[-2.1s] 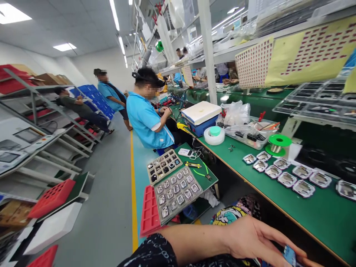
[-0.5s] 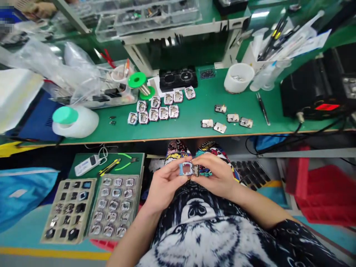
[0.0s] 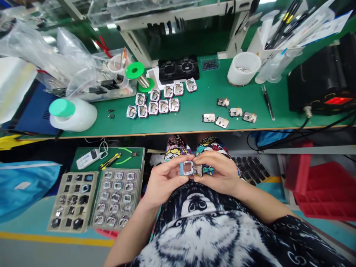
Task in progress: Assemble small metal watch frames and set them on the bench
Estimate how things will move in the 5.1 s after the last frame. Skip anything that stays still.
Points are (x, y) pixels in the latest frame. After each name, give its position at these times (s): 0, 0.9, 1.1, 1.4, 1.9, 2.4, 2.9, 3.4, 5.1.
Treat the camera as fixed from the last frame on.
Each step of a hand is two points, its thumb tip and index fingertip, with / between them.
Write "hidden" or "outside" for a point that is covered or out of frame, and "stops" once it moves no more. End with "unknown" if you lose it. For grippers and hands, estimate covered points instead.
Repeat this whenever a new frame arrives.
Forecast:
blue watch frame: (186, 168) (186, 165) (185, 164) (185, 164) (182, 161) (178, 159) (175, 158) (176, 159) hidden
silver watch module: (197, 170) (196, 168) (196, 169) (196, 170) (196, 172) (197, 172) (206, 161) (225, 144) (196, 154)
left hand: (188, 178)/(186, 158) (191, 175)/(184, 159) (191, 174)/(184, 159) (190, 176)/(184, 160) (187, 172)/(182, 158) (183, 169)/(178, 156) (179, 168)/(173, 155) (180, 169)/(174, 157) (122, 205)/(124, 201)
right hand: (193, 178)/(195, 164) (193, 172)/(193, 164) (193, 172)/(194, 164) (193, 173)/(194, 164) (193, 177)/(194, 167) (194, 176)/(196, 165) (200, 167)/(205, 155) (217, 148)/(227, 138) (192, 159)/(194, 145)

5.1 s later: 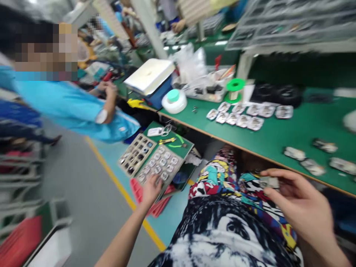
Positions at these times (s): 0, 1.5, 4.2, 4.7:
silver watch module: (269, 182) hidden (273, 135) (273, 135)
left hand: (163, 179)/(165, 177) (241, 178)/(238, 178) (158, 168)/(154, 174) (258, 130)/(253, 124)

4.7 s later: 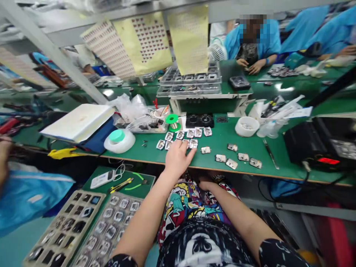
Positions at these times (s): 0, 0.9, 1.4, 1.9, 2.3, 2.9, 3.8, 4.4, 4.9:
purple watch frame: (194, 143) (195, 141) (181, 186) (192, 197) (192, 198) (193, 199) (185, 198) (149, 155) (150, 153)
silver watch module: hidden hidden hidden (197, 198) (196, 198) (198, 199) (209, 192) (215, 150) (218, 145)
left hand: (194, 149)/(190, 146) (201, 144)/(197, 136) (185, 192)/(183, 179) (194, 205)/(191, 189) (194, 207)/(192, 192) (195, 209)/(192, 192) (181, 204)/(183, 188) (154, 159)/(153, 150) (156, 154)/(155, 148)
right hand: (195, 184)/(196, 180) (196, 183)/(197, 179) (193, 192)/(190, 182) (193, 203)/(191, 190) (195, 203)/(195, 194) (197, 204)/(198, 193) (205, 200)/(209, 184) (213, 152)/(214, 146) (215, 147)/(217, 141)

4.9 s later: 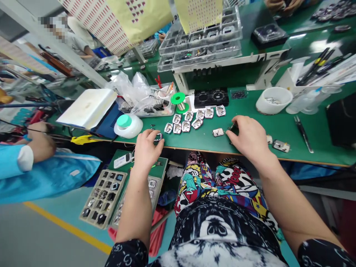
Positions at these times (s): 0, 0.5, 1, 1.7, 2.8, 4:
purple watch frame: (197, 123) (198, 122) (200, 122) (208, 174) stops
silver watch module: hidden hidden hidden hidden (217, 176) (223, 182)
left hand: (164, 138)/(163, 132) (202, 126)/(201, 117) (205, 125)/(204, 117) (212, 190)/(208, 169) (207, 191)/(211, 166) (210, 185)/(206, 167)
right hand: (230, 129)/(232, 122) (230, 129)/(234, 123) (224, 167)/(223, 162) (210, 181)/(209, 167) (213, 180)/(213, 169) (217, 185)/(219, 176)

